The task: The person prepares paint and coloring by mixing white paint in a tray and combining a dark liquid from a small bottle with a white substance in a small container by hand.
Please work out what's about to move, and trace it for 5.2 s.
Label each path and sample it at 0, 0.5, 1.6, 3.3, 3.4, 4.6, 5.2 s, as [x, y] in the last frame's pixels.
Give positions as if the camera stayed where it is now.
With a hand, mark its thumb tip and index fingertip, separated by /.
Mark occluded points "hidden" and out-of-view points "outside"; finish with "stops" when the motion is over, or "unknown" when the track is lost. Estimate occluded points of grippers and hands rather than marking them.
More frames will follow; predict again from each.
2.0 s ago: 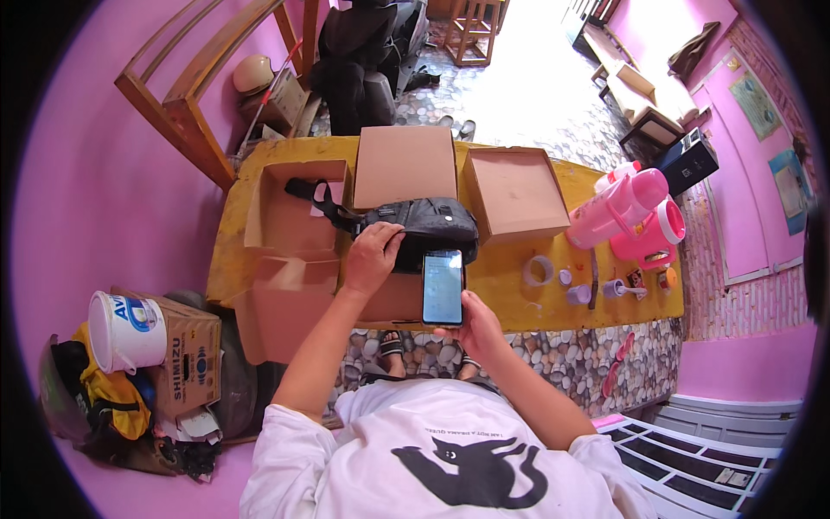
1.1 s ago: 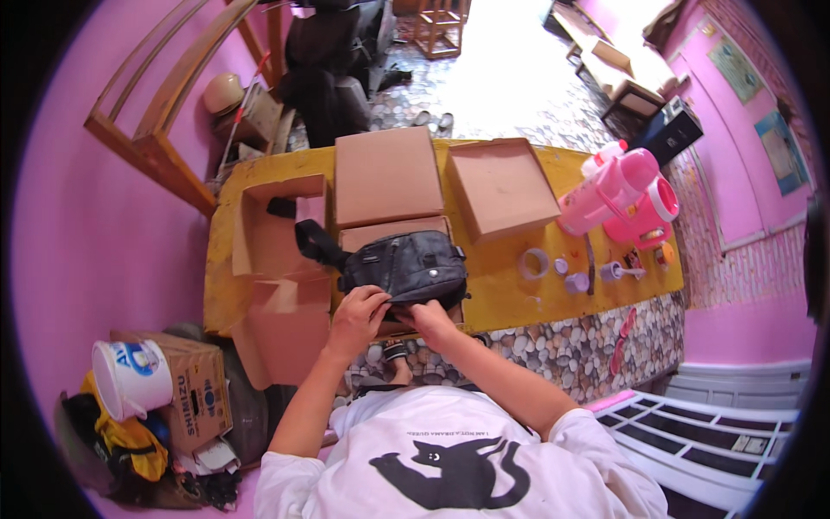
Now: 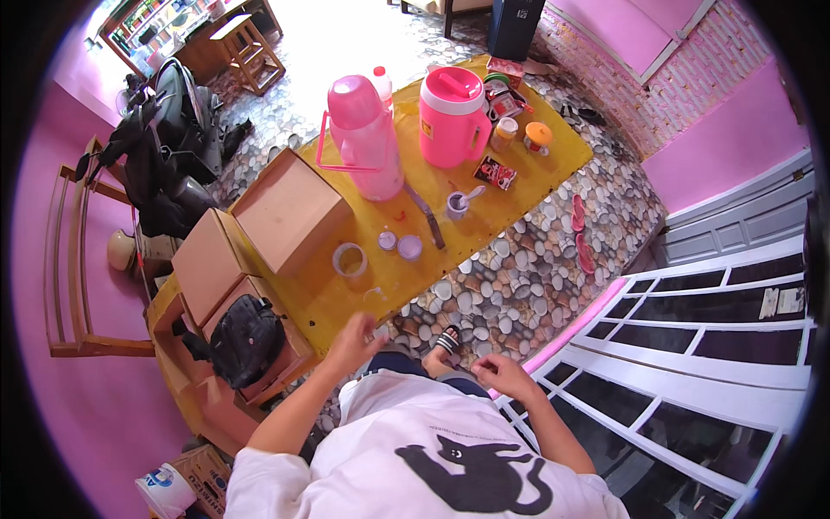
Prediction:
small open lilac paint can: [456, 205] [456, 205] [456, 208] [397, 254] stops
small lilac-stained paintbrush: [471, 196] [471, 196] [467, 197] [438, 220] [439, 221] [445, 219] [440, 228]
left hand: [385, 339]/[374, 321] [420, 272]/[384, 252] [467, 220]/[443, 203] [407, 268]/[388, 243] [406, 268]/[388, 244] [409, 265]/[399, 238] [407, 265]/[398, 236]
right hand: [476, 371]/[476, 367] [505, 290]/[510, 275] [478, 200]/[473, 194] [470, 204]/[461, 207] [470, 204]/[462, 207] [475, 206]/[467, 208] [457, 225]/[453, 223]

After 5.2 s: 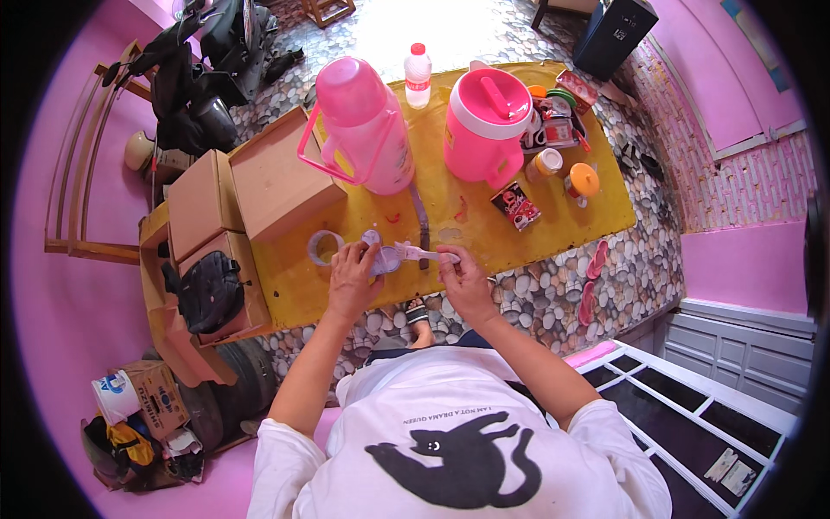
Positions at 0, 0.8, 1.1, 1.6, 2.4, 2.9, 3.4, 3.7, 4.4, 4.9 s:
small open lilac paint can: [373, 262] [378, 262] [379, 262] [377, 264] [373, 267] [366, 269] [369, 248] [419, 243] [466, 237] [461, 235]
small lilac-stained paintbrush: [424, 254] [420, 259] [420, 259] [417, 258] [422, 258] [423, 257] [435, 245] [475, 238] [495, 234] [480, 234]
left hand: [379, 277]/[378, 245] [379, 278]/[382, 246] [379, 278]/[382, 246] [380, 280]/[381, 247] [377, 283]/[372, 252] [373, 284]/[356, 255] [384, 265]/[360, 239] [429, 260]/[408, 231] [469, 251]/[457, 225] [438, 282]/[412, 253]
right hand: [443, 259]/[441, 252] [430, 266]/[429, 257] [429, 267]/[430, 258] [431, 266]/[432, 256] [441, 259]/[438, 254] [455, 255]/[447, 251] [485, 247]/[475, 241] [519, 247]/[509, 239] stops

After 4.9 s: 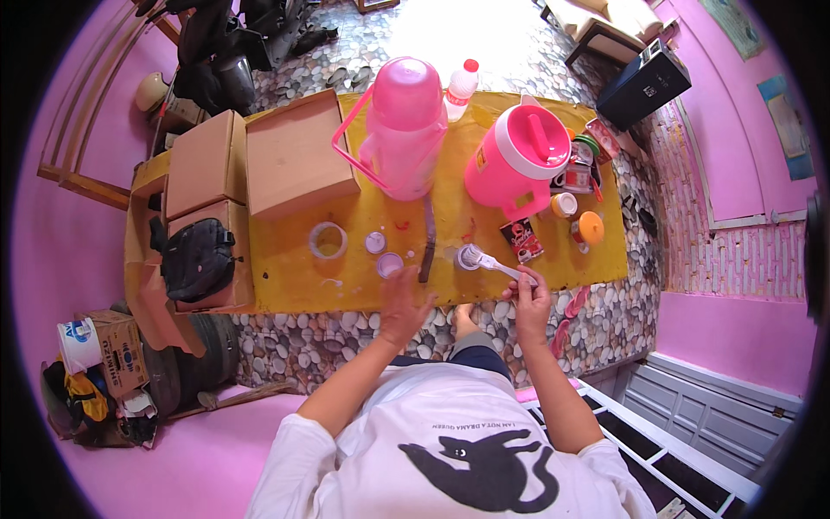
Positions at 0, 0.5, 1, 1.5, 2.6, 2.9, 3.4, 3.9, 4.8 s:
left hand: [434, 298]/[415, 265] [403, 280]/[379, 256] [400, 278]/[383, 258] [395, 282]/[379, 260] [392, 286]/[373, 256] [387, 292]/[362, 261] [432, 341]/[425, 338] [554, 380]/[551, 375] [661, 279]/[654, 273]
right hand: [523, 276]/[519, 269] [524, 284]/[519, 276] [514, 292]/[510, 285] [508, 295]/[506, 289] [493, 286]/[491, 282] [506, 288]/[497, 287] [543, 340]/[536, 341] [579, 388]/[571, 382] [674, 305]/[669, 301]

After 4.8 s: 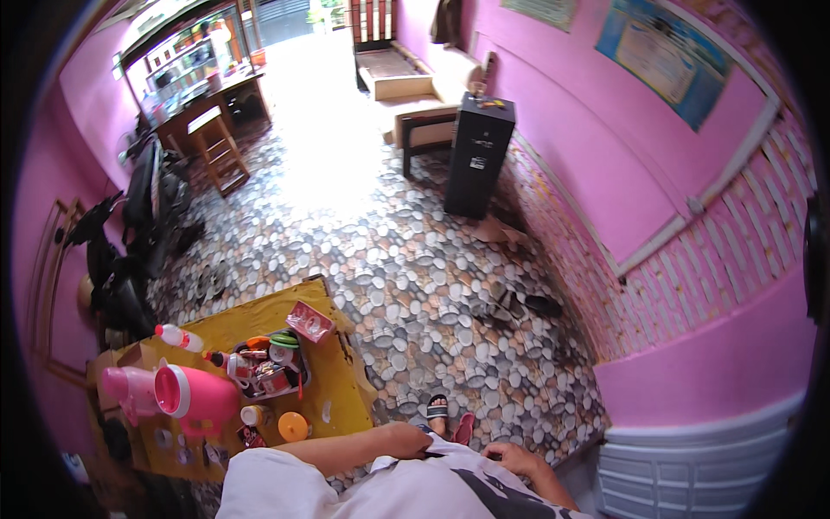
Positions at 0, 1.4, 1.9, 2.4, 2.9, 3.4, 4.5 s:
left hand: [424, 456]/[418, 448] [393, 214]/[391, 214] [338, 141]/[338, 150] [295, 119]/[293, 125] [267, 155]/[268, 161] [248, 135]/[249, 139] [231, 109]/[231, 112]
right hand: [484, 467]/[482, 460] [417, 196]/[416, 200] [360, 126]/[363, 135] [308, 107]/[313, 112] [305, 99]/[309, 103] [272, 85]/[275, 88] [243, 75]/[245, 76]

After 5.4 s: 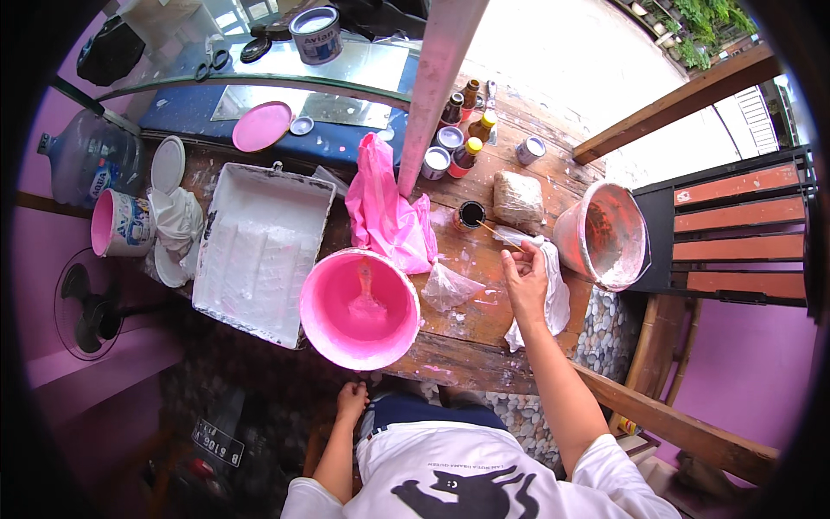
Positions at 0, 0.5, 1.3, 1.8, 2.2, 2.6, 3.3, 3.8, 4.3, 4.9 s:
left hand: [363, 382]/[363, 390] [358, 382]/[360, 389] [354, 383]/[357, 389] [356, 383]/[359, 389] [356, 385]/[359, 393] [358, 389]/[362, 397] [360, 399]/[363, 405] [290, 385]/[293, 391] [463, 230]/[463, 220] [484, 226]/[486, 222]
right hand: [506, 255]/[521, 247] [512, 235]/[516, 242] [520, 240]/[524, 242] [520, 238]/[525, 240] [519, 238]/[524, 236] [525, 234]/[529, 231] [519, 233]/[523, 230] [510, 236]/[515, 233] [505, 234]/[510, 232] [502, 234]/[507, 231]

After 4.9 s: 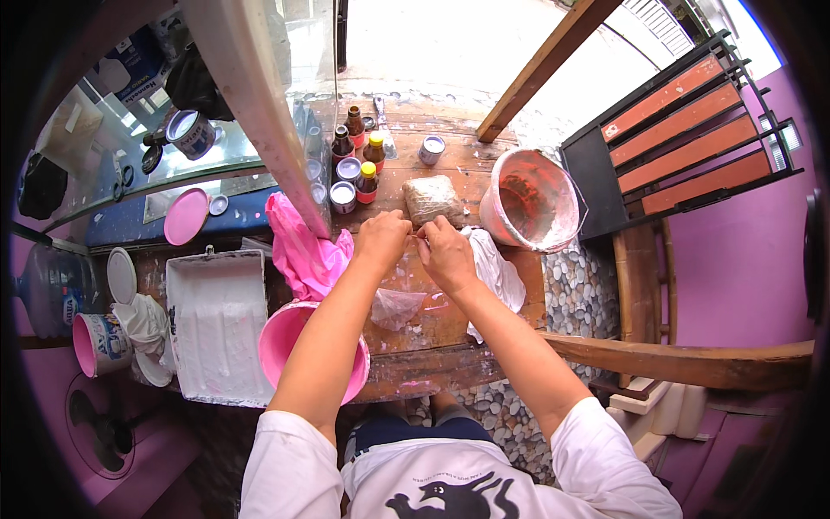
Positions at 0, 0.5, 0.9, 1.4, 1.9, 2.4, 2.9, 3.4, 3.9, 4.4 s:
left hand: [407, 239]/[408, 234] [406, 236]/[406, 234] [399, 230]/[400, 232] [393, 222]/[393, 221] [401, 226]/[400, 221] [398, 233]/[397, 231] [400, 233]/[400, 234] [401, 232]/[399, 235] [402, 231]/[401, 234] [434, 300]/[426, 289]
right hand: [423, 241]/[427, 237] [425, 235]/[424, 232] [414, 227]/[415, 226] [403, 224]/[405, 224] [404, 224]/[404, 224] [413, 236]/[413, 236] [413, 237]/[413, 236] [415, 236]/[415, 236] [417, 234]/[416, 234] [423, 246]/[428, 237]

